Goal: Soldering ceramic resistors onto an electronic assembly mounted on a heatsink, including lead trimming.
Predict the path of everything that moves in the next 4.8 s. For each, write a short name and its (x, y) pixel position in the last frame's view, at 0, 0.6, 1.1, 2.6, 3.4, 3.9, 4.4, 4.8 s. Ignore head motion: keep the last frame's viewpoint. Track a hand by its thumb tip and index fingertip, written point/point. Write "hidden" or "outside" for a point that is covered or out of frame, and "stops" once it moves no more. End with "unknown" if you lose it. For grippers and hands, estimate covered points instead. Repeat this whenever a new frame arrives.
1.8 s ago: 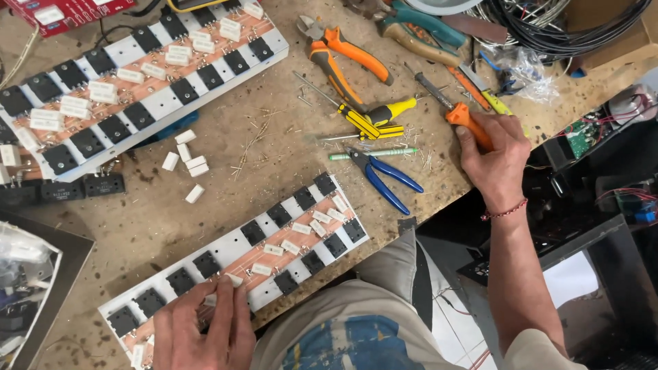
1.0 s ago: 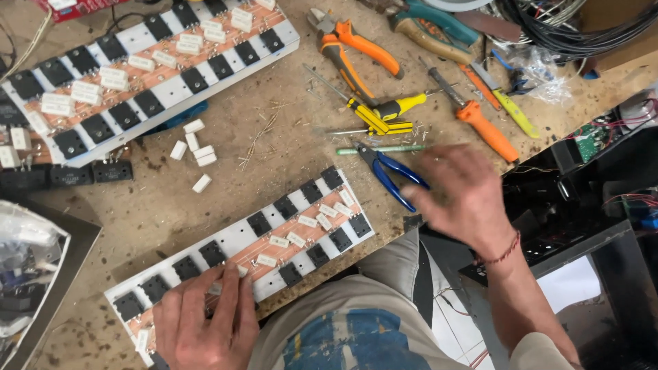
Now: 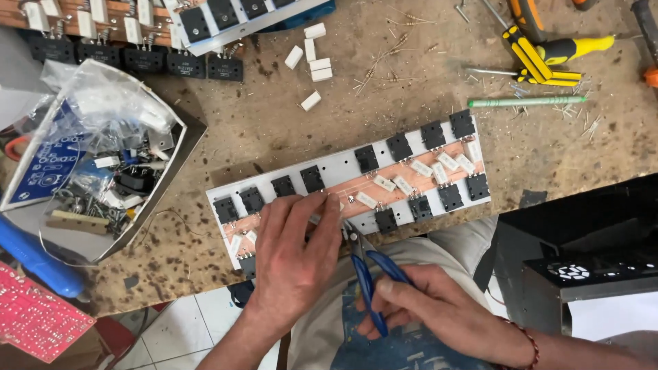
blue-handled flush cutters: (368, 265) (372, 248) (372, 245) (391, 230) (383, 226) (390, 219) (392, 226) (388, 227)
right hand: (381, 280)/(360, 302) (381, 263)/(373, 289) (373, 266)/(370, 286) (400, 252)/(430, 273) (392, 251)/(416, 259) (398, 235)/(426, 259) (402, 244)/(433, 264) (401, 245)/(431, 264)

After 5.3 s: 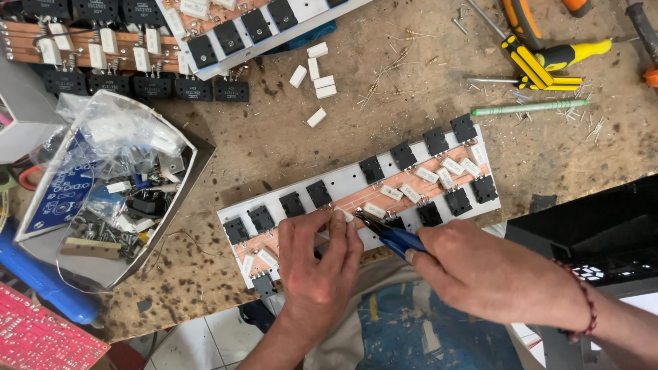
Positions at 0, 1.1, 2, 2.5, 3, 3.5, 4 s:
orange-handled soldering iron: (653, 74) (653, 74) hidden hidden hidden (493, 255) (469, 264)
blue-handled flush cutters: (395, 237) (582, 170) (517, 150) stops
left hand: (351, 220)/(340, 214) (351, 219)/(345, 221) (278, 261)/(276, 255) (198, 272)/(202, 255) (256, 242)/(248, 230) (259, 246)/(250, 236) (261, 241)/(249, 224)
right hand: (408, 256)/(430, 278) (567, 188)/(603, 197) unknown

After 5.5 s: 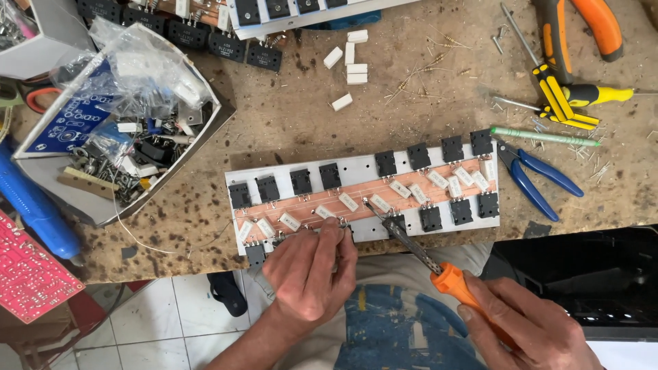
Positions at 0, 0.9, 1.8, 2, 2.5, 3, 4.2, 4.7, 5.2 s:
orange-handled soldering iron: (450, 280) (465, 268) (459, 265) (451, 263) (449, 263) (450, 262) (454, 268) (453, 267) (473, 263)
right hand: (466, 317)/(463, 276) (470, 293)/(494, 269) (471, 285)/(474, 261) (464, 286)/(470, 262) (464, 277)/(468, 261) (459, 277)/(467, 261) (485, 302)/(467, 265) (481, 288)/(470, 263) (491, 286)/(494, 259)

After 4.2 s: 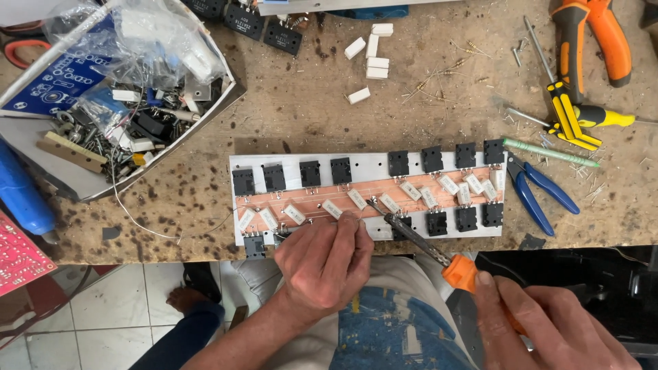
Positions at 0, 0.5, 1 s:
orange-handled soldering iron: (462, 273) (463, 273) (484, 271)
left hand: (346, 221)/(352, 217) (348, 221)/(352, 218) (351, 232)/(354, 231)
right hand: (491, 309)/(476, 271) (490, 296)/(481, 270) (501, 294)/(507, 267)

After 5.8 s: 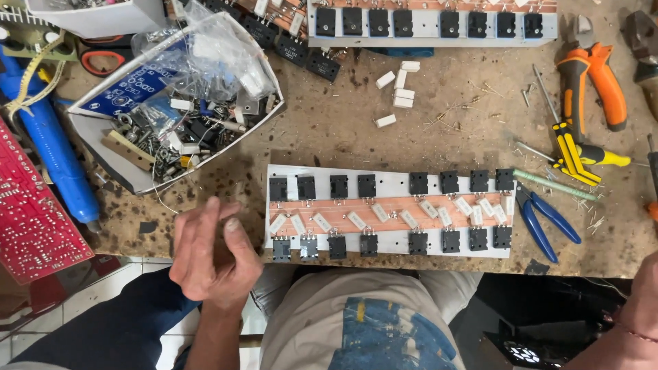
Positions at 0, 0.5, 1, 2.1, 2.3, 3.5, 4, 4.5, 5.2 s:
white ceramic resistor: (386, 121) (386, 121) (386, 121) (377, 186) (369, 233) (378, 268) (374, 261) (381, 279) (386, 235)
left hand: (227, 217)/(214, 201) (247, 211)/(239, 191) (252, 211)/(251, 192) (258, 223)/(256, 207) (345, 252)/(341, 220) (372, 267)/(369, 264) (367, 264)/(366, 260) (371, 299)/(368, 287) (342, 284)/(351, 273)

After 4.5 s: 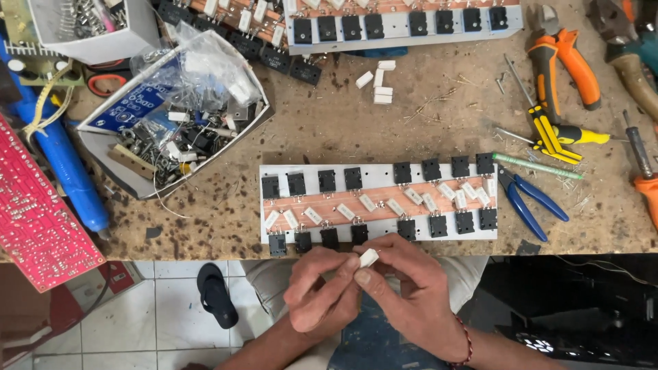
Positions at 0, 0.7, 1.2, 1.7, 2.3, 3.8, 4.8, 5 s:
white ceramic resistor: (367, 258) (368, 216) (359, 189) (338, 197) (338, 196) (366, 199) (365, 224) (368, 234)
left hand: (359, 278)/(353, 265) (331, 266)/(335, 251) (241, 232)/(232, 215) (205, 207)/(199, 190) (208, 206)/(200, 189) (317, 196)/(355, 176) (353, 212)/(365, 199) (359, 223)/(361, 210)
right hand: (361, 274)/(355, 251) (375, 229)/(366, 194) (362, 201)/(361, 170) (344, 206)/(339, 196) (338, 201)/(343, 212) (377, 206)/(367, 197) (382, 233)/(373, 229) (386, 248)/(378, 236)

